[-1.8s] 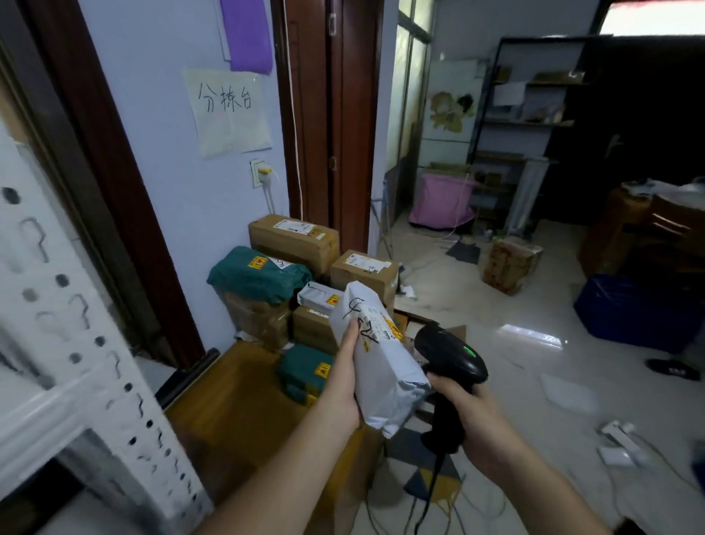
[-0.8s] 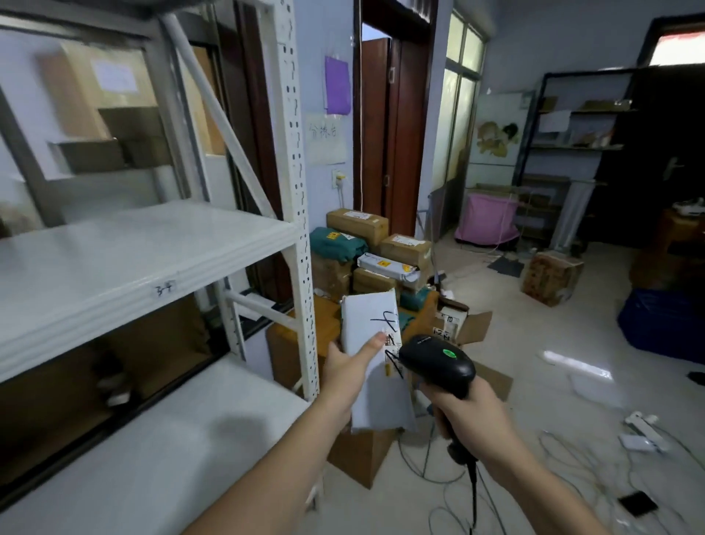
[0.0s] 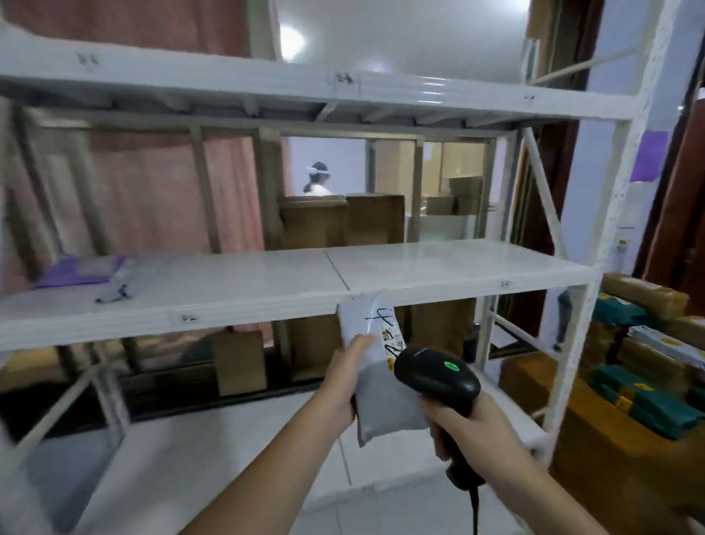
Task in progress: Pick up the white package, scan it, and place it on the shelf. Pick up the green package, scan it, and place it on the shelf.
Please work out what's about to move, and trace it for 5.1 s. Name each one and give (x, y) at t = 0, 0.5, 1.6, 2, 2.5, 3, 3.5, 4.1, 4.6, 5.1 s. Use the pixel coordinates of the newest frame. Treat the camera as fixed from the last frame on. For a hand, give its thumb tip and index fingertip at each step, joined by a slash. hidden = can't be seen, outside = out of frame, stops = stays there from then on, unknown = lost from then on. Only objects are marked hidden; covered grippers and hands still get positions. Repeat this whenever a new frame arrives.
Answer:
white plastic mailer package: (380, 367) (137, 363) (175, 258) (167, 246) (162, 236) (182, 247) hidden hidden hidden hidden
black barcode scanner: (441, 392) (218, 357) (229, 257) (218, 262) (240, 268) (387, 334) outside outside outside outside
left hand: (379, 343)/(382, 356) (152, 330)/(161, 341) (175, 248)/(177, 244) (189, 274)/(196, 249) (204, 260)/(198, 234) (382, 303)/(391, 284) (584, 413)/(590, 381) (650, 388)/(649, 367) outside/(702, 377) (672, 393)/(670, 394)
right hand: (419, 401)/(424, 428) (190, 375)/(212, 413) (217, 266)/(224, 282) (206, 271)/(210, 286) (229, 276)/(231, 292) (371, 343)/(369, 356) (688, 483)/(692, 487) outside outside outside

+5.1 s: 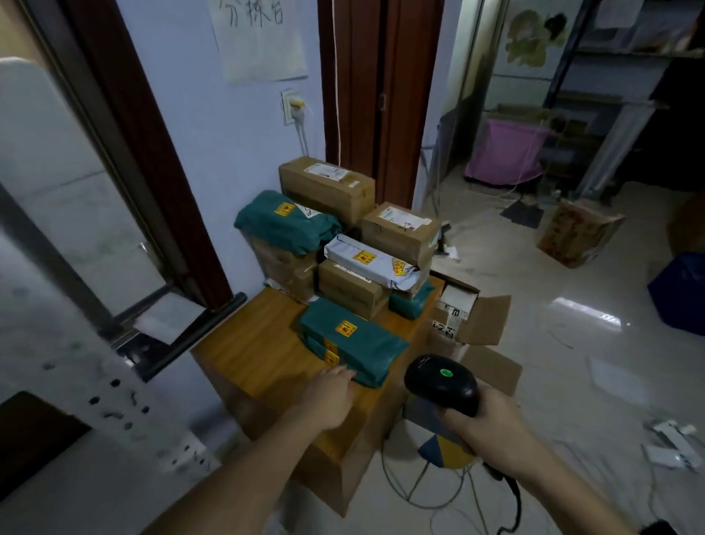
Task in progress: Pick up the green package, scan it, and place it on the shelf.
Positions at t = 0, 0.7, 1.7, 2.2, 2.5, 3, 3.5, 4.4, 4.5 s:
black barcode scanner: (444, 389) (424, 322) (398, 298) (396, 303) (392, 309) (396, 310) stops
green package with yellow stickers: (351, 338) (353, 338) hidden hidden hidden (355, 342) (330, 332) (339, 325) (339, 324)
left hand: (352, 381)/(353, 371) (352, 334)/(344, 359) unknown
right hand: (442, 415)/(460, 421) (421, 336)/(431, 335) (395, 312)/(398, 313) (394, 319)/(400, 320) (390, 325)/(397, 328) (394, 326)/(402, 329) (403, 326)/(409, 333) (397, 321)/(403, 327) (397, 320)/(402, 327)

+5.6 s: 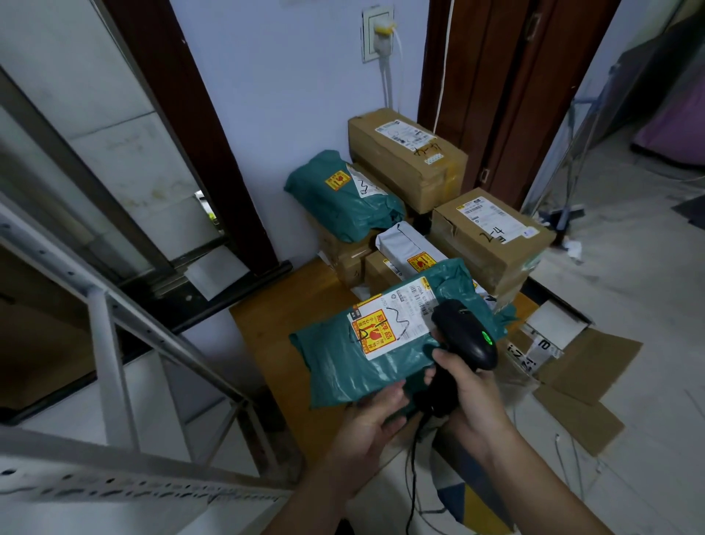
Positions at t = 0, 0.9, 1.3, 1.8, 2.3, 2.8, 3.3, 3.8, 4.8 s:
black barcode scanner: (460, 347) (448, 359) (445, 375) (419, 467) outside outside hidden hidden hidden
green package with yellow stickers: (380, 334) (389, 352) (401, 369) (367, 417) (310, 518) outside hidden hidden hidden
left hand: (404, 398)/(403, 384) (392, 390)/(375, 369) (400, 409)/(384, 385) (374, 457)/(361, 421) outside/(316, 498) outside unknown
right hand: (430, 355)/(430, 347) (431, 378)/(439, 368) (429, 401)/(430, 400) (391, 488)/(391, 485) outside outside unknown

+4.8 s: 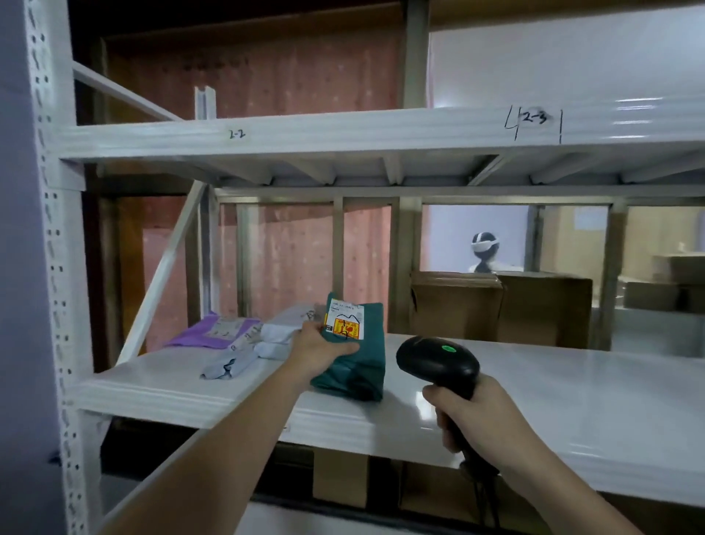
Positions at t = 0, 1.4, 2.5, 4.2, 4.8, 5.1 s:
black barcode scanner: (443, 373) outside hidden outside outside outside
green package with yellow stickers: (352, 347) (396, 356) stops
left hand: (358, 349)/(334, 332) outside outside outside outside outside
right hand: (426, 391)/(433, 408) outside unknown

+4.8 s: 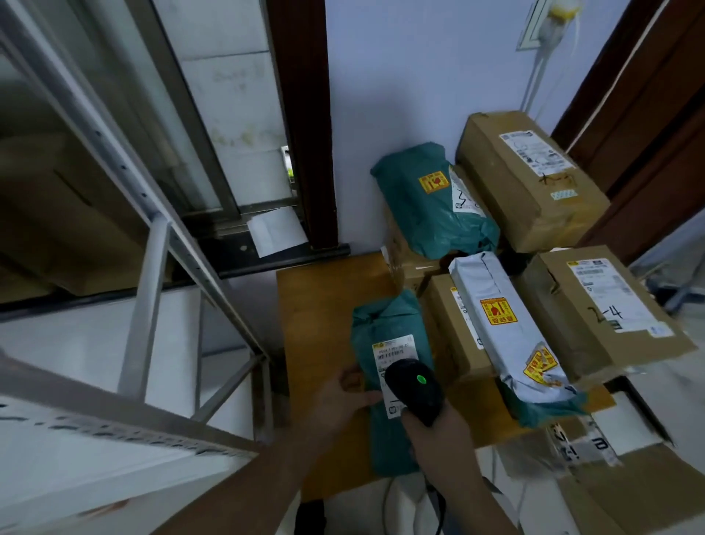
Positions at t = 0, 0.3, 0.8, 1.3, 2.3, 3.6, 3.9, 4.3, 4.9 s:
black barcode scanner: (415, 390) (418, 399) (420, 411) (419, 420) outside hidden hidden hidden hidden
green package with white label: (391, 381) (391, 390) (390, 401) (389, 400) (257, 507) hidden hidden hidden hidden
left hand: (388, 395)/(365, 368) (387, 407)/(363, 375) (388, 420)/(362, 384) (381, 412)/(361, 383) (253, 446)/(259, 412) unknown
right hand: (400, 417)/(411, 419) (407, 426)/(416, 433) (407, 437)/(416, 442) (397, 446)/(404, 456) outside unknown

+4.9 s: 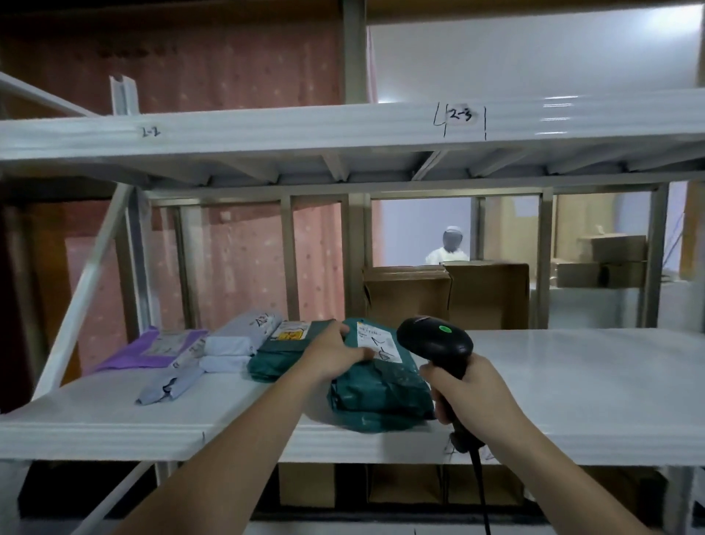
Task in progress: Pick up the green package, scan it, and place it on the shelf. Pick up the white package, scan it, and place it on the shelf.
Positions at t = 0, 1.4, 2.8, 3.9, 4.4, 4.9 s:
black barcode scanner: (438, 353) outside outside outside outside outside
left hand: (375, 352)/(351, 330) outside outside outside outside outside
right hand: (425, 372)/(427, 381) outside outside outside outside outside

